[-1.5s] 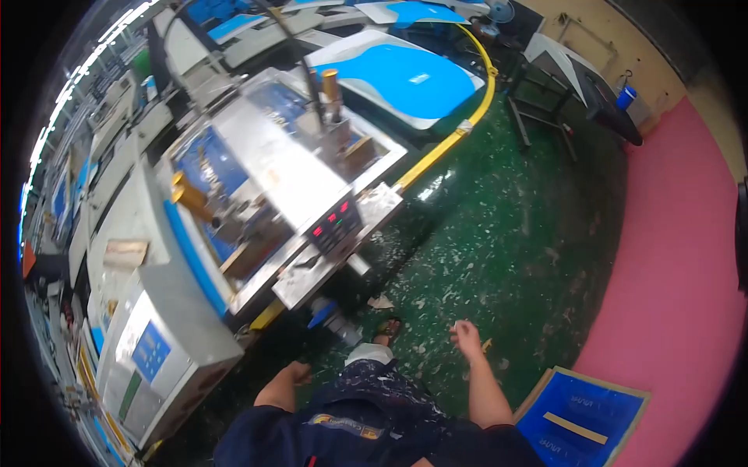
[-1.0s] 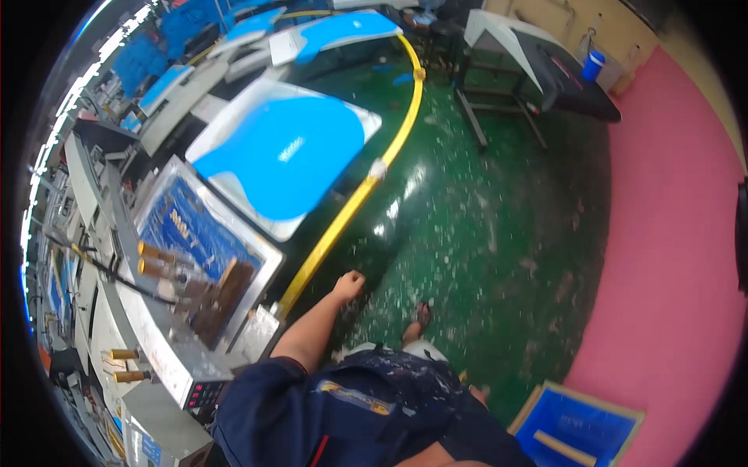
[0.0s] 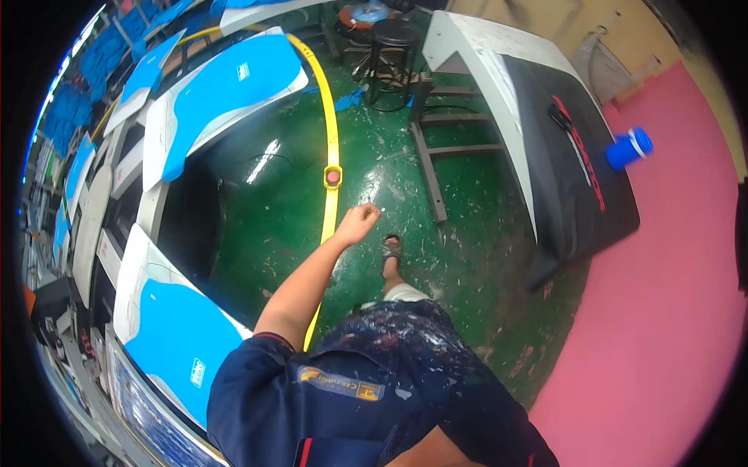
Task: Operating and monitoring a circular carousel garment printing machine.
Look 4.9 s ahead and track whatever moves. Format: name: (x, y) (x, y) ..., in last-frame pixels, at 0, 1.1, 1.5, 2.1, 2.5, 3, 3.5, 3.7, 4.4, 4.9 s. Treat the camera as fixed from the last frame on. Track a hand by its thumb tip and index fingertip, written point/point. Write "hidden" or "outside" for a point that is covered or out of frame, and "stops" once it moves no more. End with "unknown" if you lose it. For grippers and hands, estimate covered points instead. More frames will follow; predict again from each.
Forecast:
left hand: (377, 213)/(374, 216) (338, 52)/(336, 56) (337, 101)/(342, 107) (334, 91)/(338, 98) (353, 85)/(356, 92) (334, 64)/(339, 70) (342, 62)/(345, 68) (353, 47)/(351, 53) (344, 59)/(345, 65) (325, 91)/(329, 99)
right hand: (477, 342)/(475, 343) (394, 50)/(398, 53) (381, 45)/(377, 45) (390, 66)/(388, 69) (354, 56)/(353, 60) (361, 50)/(372, 53) (363, 29)/(369, 33) (355, 35)/(361, 40) (297, 42)/(293, 44) (296, 54)/(293, 55)

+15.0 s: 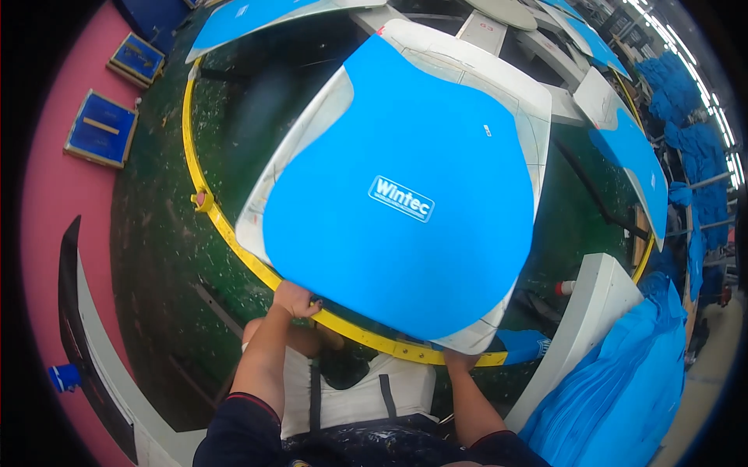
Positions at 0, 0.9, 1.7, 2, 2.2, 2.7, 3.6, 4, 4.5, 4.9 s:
left hand: (321, 301)/(315, 293) (331, 307)/(331, 300) unknown
right hand: (452, 336)/(465, 332) (396, 337)/(388, 338) (394, 351)/(392, 349) (386, 353)/(385, 348) (381, 350)/(381, 346) (341, 347)/(340, 345) (365, 372)/(353, 370) (367, 374)/(355, 373) (370, 363)/(359, 362) (366, 334)/(355, 335)

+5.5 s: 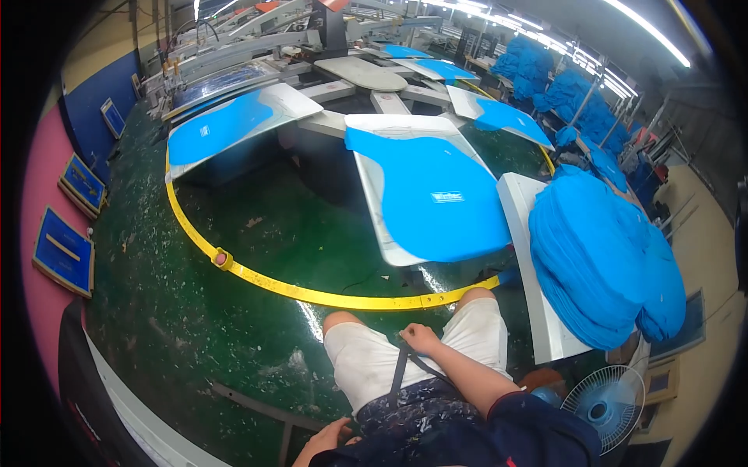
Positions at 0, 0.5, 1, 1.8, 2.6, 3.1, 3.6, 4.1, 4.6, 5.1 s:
left hand: (358, 440)/(346, 422) outside/(374, 465) outside/(388, 449) (368, 449)/(364, 430) (368, 449)/(364, 431) (364, 447)/(363, 429) (366, 446)/(364, 424) (366, 456)/(362, 429) (362, 450)/(354, 425) (364, 446)/(353, 423)
right hand: (399, 331)/(404, 333) (400, 334)/(404, 339) (399, 335)/(403, 338) (401, 335)/(405, 339) (403, 336)/(404, 338) (402, 332)/(404, 335) (400, 337)/(404, 339) (411, 325)/(411, 337) (445, 296)/(424, 302) (418, 309)/(410, 317)

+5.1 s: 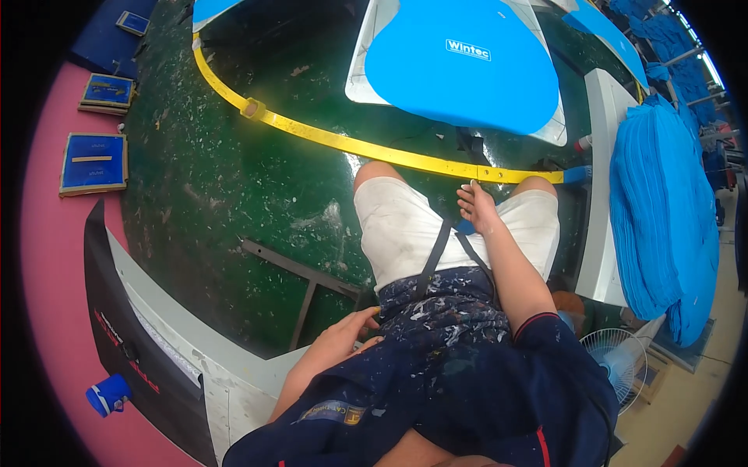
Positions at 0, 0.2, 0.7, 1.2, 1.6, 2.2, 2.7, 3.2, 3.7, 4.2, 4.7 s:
left hand: (383, 341)/(377, 309) (381, 331)/(373, 302) (382, 338)/(377, 308) (379, 335)/(385, 304) (381, 333)/(387, 303) (382, 332)/(387, 302) (378, 325)/(389, 303) (378, 330)/(383, 305) stops
right hand: (474, 181)/(463, 188) (470, 175)/(458, 185) (451, 187)/(446, 195) (446, 186)/(444, 196) (443, 187)/(441, 197) (450, 197)/(453, 199) (461, 216)/(463, 213) (454, 210)/(453, 206) (445, 213)/(448, 209) (446, 203)/(451, 204) (449, 208)/(454, 212)

